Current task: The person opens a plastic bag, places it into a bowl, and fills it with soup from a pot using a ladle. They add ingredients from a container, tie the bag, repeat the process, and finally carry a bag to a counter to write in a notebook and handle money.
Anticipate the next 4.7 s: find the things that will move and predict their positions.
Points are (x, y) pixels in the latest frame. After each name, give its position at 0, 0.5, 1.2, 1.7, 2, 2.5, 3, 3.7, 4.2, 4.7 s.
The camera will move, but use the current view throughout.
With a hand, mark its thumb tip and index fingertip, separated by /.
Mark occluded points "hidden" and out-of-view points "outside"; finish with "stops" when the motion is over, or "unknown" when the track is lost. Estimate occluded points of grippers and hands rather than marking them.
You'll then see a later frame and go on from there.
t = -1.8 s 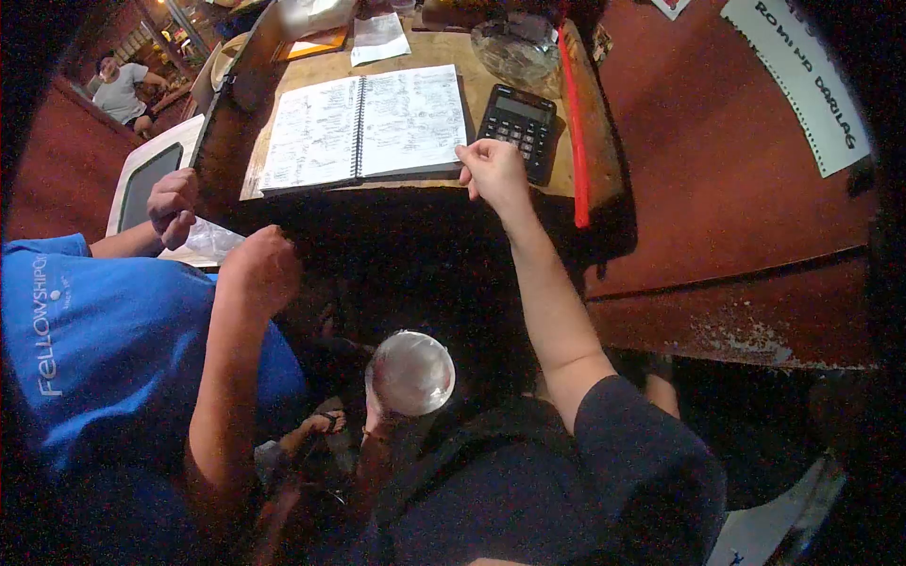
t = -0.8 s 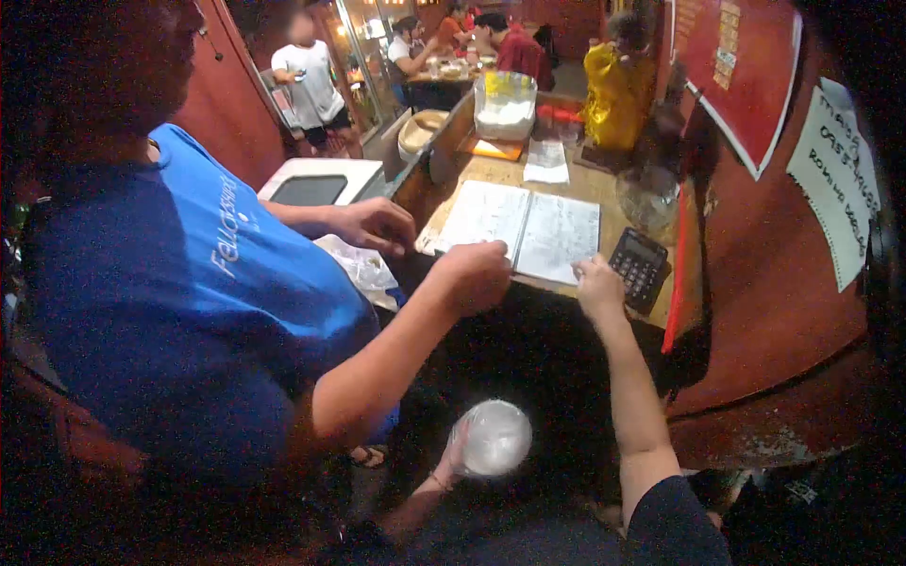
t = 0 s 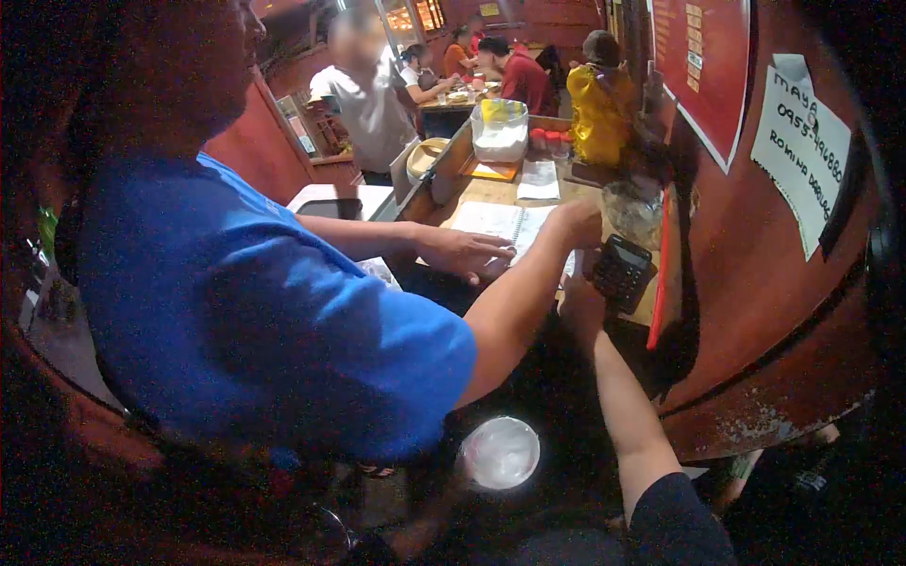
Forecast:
white bowl with floral print: (501, 453) (505, 449) (497, 444) (504, 440) (500, 442) (497, 441) (511, 435) (519, 431) (509, 438) (513, 437)
clear plastic bag: (498, 454) (501, 450) (492, 446) (500, 442) (496, 443) (493, 443) (506, 436) (515, 432) (505, 438) (509, 437)
left hand: (589, 237)/(582, 234) (563, 235)/(576, 219) (575, 236)/(571, 233) (582, 231)/(573, 229) (578, 232)/(574, 230) (487, 218)/(478, 220) (479, 256)/(473, 252) (500, 332)/(502, 325) (513, 352)/(508, 352) (477, 308)/(485, 299)
right hand: (570, 287)/(566, 276) (570, 279)/(561, 265) (570, 288)/(567, 274) (569, 281)/(565, 267) (569, 282)/(566, 269) (574, 279)/(572, 264) (575, 280)/(570, 258) (578, 277)/(570, 269) (580, 270)/(572, 261) (579, 267)/(572, 261)

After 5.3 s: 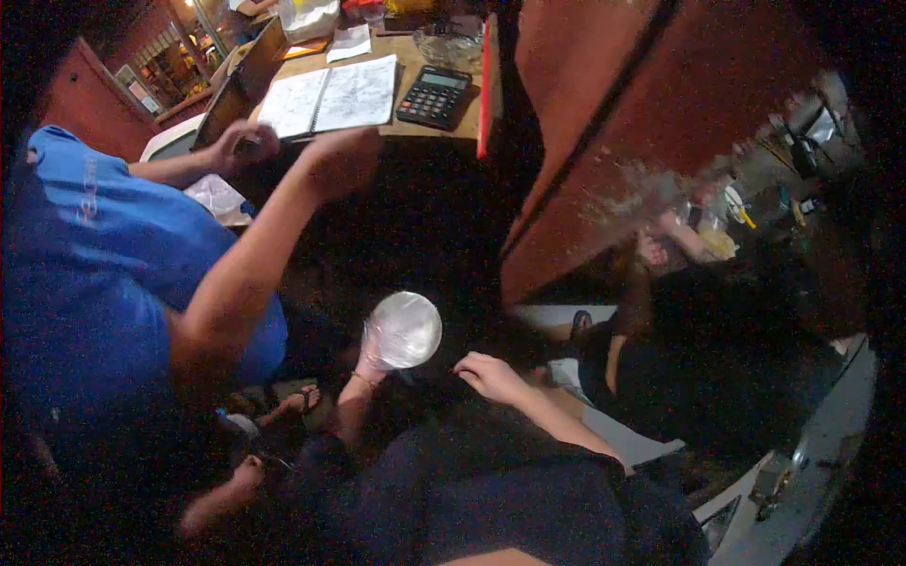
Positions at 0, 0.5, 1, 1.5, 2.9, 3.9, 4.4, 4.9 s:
white bowl with floral print: (405, 330) (489, 372) (528, 418) (643, 475) hidden (775, 211) (774, 198) (774, 186)
clear plastic bag: (401, 331) (482, 372) (525, 409) (641, 466) hidden (775, 211) (774, 198) (773, 186)
long-handled metal ladle: hidden hidden hidden hidden hidden (799, 255) (793, 234) (818, 238)
left hand: (382, 301)/(398, 292) (473, 356)/(487, 345) (545, 397)/(555, 399) (671, 446)/(661, 453) unknown
right hand: (464, 371)/(462, 365) (586, 444)/(587, 444) (543, 446)/(540, 449) (535, 473)/(531, 472) (738, 252)/(736, 253) (820, 260)/(818, 263) (792, 213)/(792, 216) (828, 238)/(825, 238)

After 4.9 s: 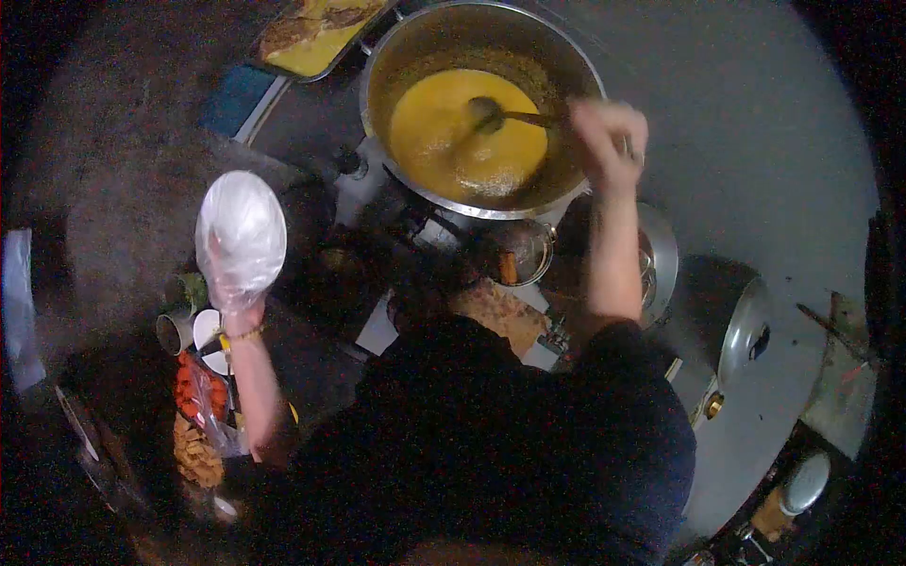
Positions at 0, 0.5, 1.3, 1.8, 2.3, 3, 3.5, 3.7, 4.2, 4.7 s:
white bowl with floral print: (243, 231) (300, 175) (314, 145) (361, 108) (313, 100) (301, 121) (329, 96) (333, 92) (298, 118) (296, 121)
clear plastic bag: (241, 241) (294, 184) (307, 150) (353, 113) (307, 111) (296, 128) (323, 104) (325, 103) (292, 127) (291, 129)
long-handled metal ladle: (527, 117) (461, 177) (553, 182) (583, 167) (474, 164) (540, 124) (601, 91) (566, 150) (509, 152) (533, 137)
left hand: (228, 256)/(234, 241) (263, 169)/(286, 154) (260, 147)/(296, 140) (309, 97)/(343, 94) (254, 110)/(297, 92) (251, 121)/(274, 112) (274, 89)/(305, 78) (270, 97)/(306, 84) (243, 125)/(272, 117) (239, 125)/(270, 114)
right hand: (569, 116)/(558, 120) (425, 232)/(437, 229) (709, 262)/(679, 281) (779, 460)/(750, 446) (558, 194)/(563, 169) (783, 334)/(738, 345) (784, 487)/(759, 466) (737, 311)/(711, 293) (680, 198)/(657, 215) (789, 449)/(750, 445)

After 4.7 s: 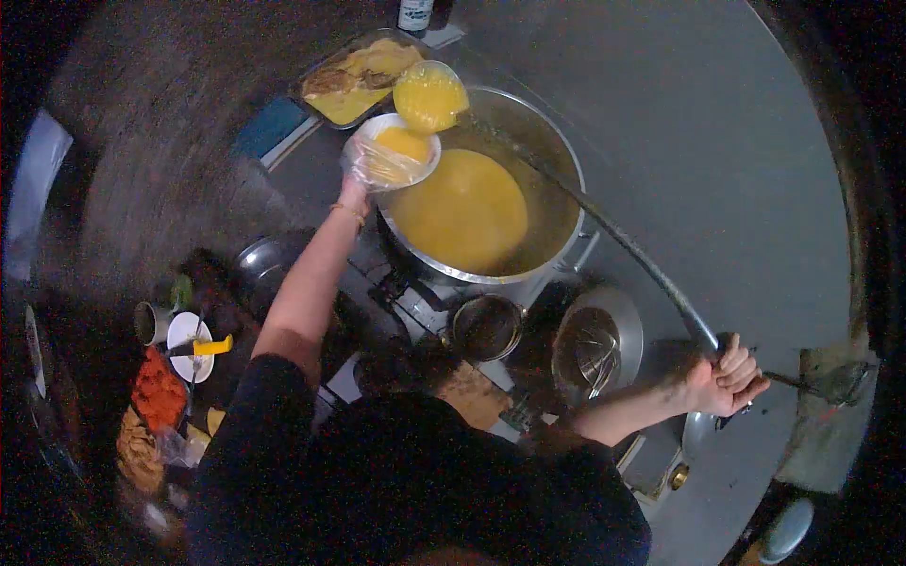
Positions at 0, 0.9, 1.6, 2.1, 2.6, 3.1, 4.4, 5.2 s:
white bowl with floral print: (396, 151) (242, 367) (148, 420) (143, 400) (140, 389) (141, 395) (158, 407) (266, 438)
clear plastic bag: (391, 156) (240, 376) (152, 432) (145, 408) (141, 393) (147, 397) (157, 412) (259, 449)
long-handled metal ladle: (580, 201) (439, 242) (352, 194) (352, 194) (352, 194) (352, 194) (352, 194) hidden
left hand: (358, 132)/(371, 138) (207, 380)/(216, 363) (137, 444)/(142, 429) (129, 418)/(135, 401) (123, 399)/(127, 385) (105, 478)/(100, 471) (137, 419)/(145, 400) (240, 455)/(257, 436)
right hand: (766, 378)/(736, 389) (444, 158)/(449, 157) (161, 294)/(163, 281) (164, 297)/(165, 296) (136, 340)/(135, 337) (138, 336)/(131, 327) (131, 351)/(132, 342) (243, 449)/(246, 442)

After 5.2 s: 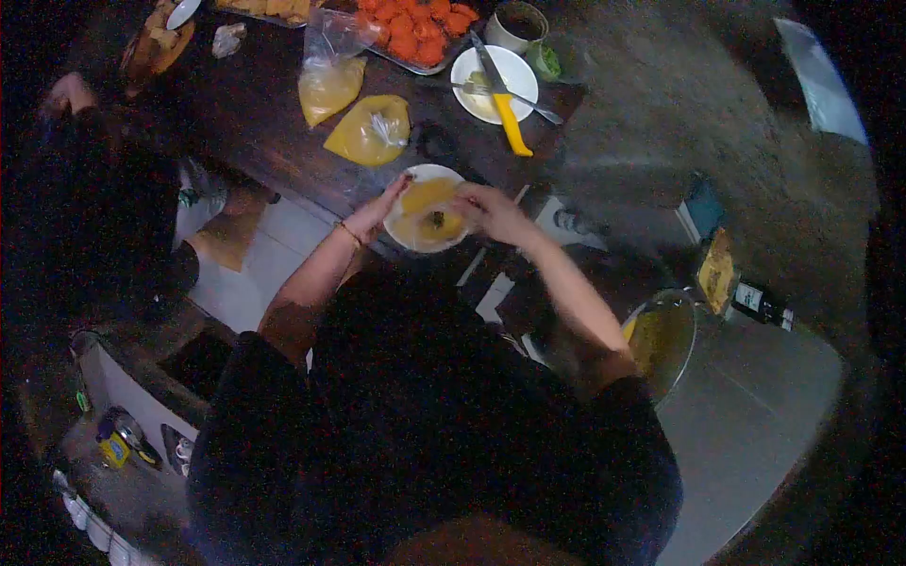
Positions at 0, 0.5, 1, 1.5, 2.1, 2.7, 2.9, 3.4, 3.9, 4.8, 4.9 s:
clear plastic bag: (432, 209) (440, 211) (425, 217) (428, 220) (412, 195) (438, 203) (430, 198) (420, 197) (425, 220) (289, 152) (275, 126)
left hand: (401, 173)/(421, 190) (445, 227)/(410, 179) (423, 206)/(410, 188) (412, 199)/(419, 187) (441, 212)/(440, 187) (439, 197)/(439, 193) (428, 211)/(435, 206) (424, 207)/(425, 204) (385, 177)/(414, 186) (227, 149)/(264, 130) (233, 137)/(267, 117)
right hand: (453, 200)/(457, 202) (453, 148)/(457, 160) (423, 166)/(430, 177) (445, 215)/(452, 164) (409, 195)/(396, 182) (474, 171)/(468, 171) (448, 154)/(450, 163) (421, 170)/(429, 179) (446, 213)/(446, 226) (372, 168)/(365, 150) (460, 100)/(465, 78)

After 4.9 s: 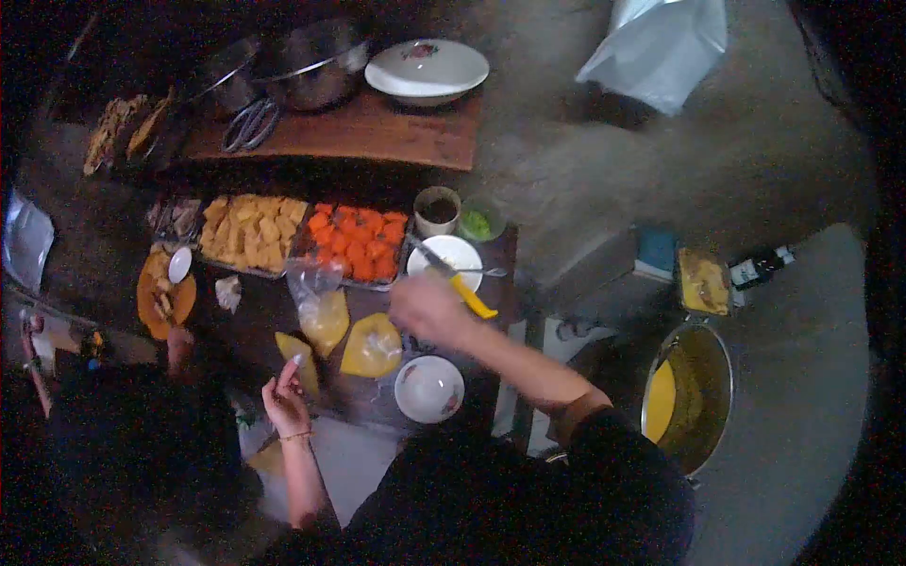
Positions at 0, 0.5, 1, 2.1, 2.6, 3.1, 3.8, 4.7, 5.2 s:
white bowl with floral print: (429, 389) (429, 389) (429, 389) (429, 389) (429, 389) (429, 389) (429, 389) (490, 368) (456, 355)
clear plastic bag: (297, 362) (303, 343) (293, 340) (296, 351) stops
clear plastic bag: hidden (595, 41) (584, 50) (432, 372) (449, 347) (435, 393) (379, 330) (464, 328) (343, 369)
left hand: (270, 374)/(290, 356) (314, 339)/(312, 330) (307, 343)/(295, 333) (343, 378)/(384, 360) (410, 347)/(415, 351) (406, 334)/(415, 336) (339, 359)/(348, 335) (501, 392)/(525, 350) (360, 373)/(339, 336)
right hand: (401, 312)/(398, 296) (585, 27)/(603, 31) (570, 36)/(575, 29) (429, 329)/(430, 331) (460, 296)/(467, 285) (414, 355)/(408, 353) (426, 317)/(437, 307) (523, 371)/(529, 342) (477, 350)/(481, 343)

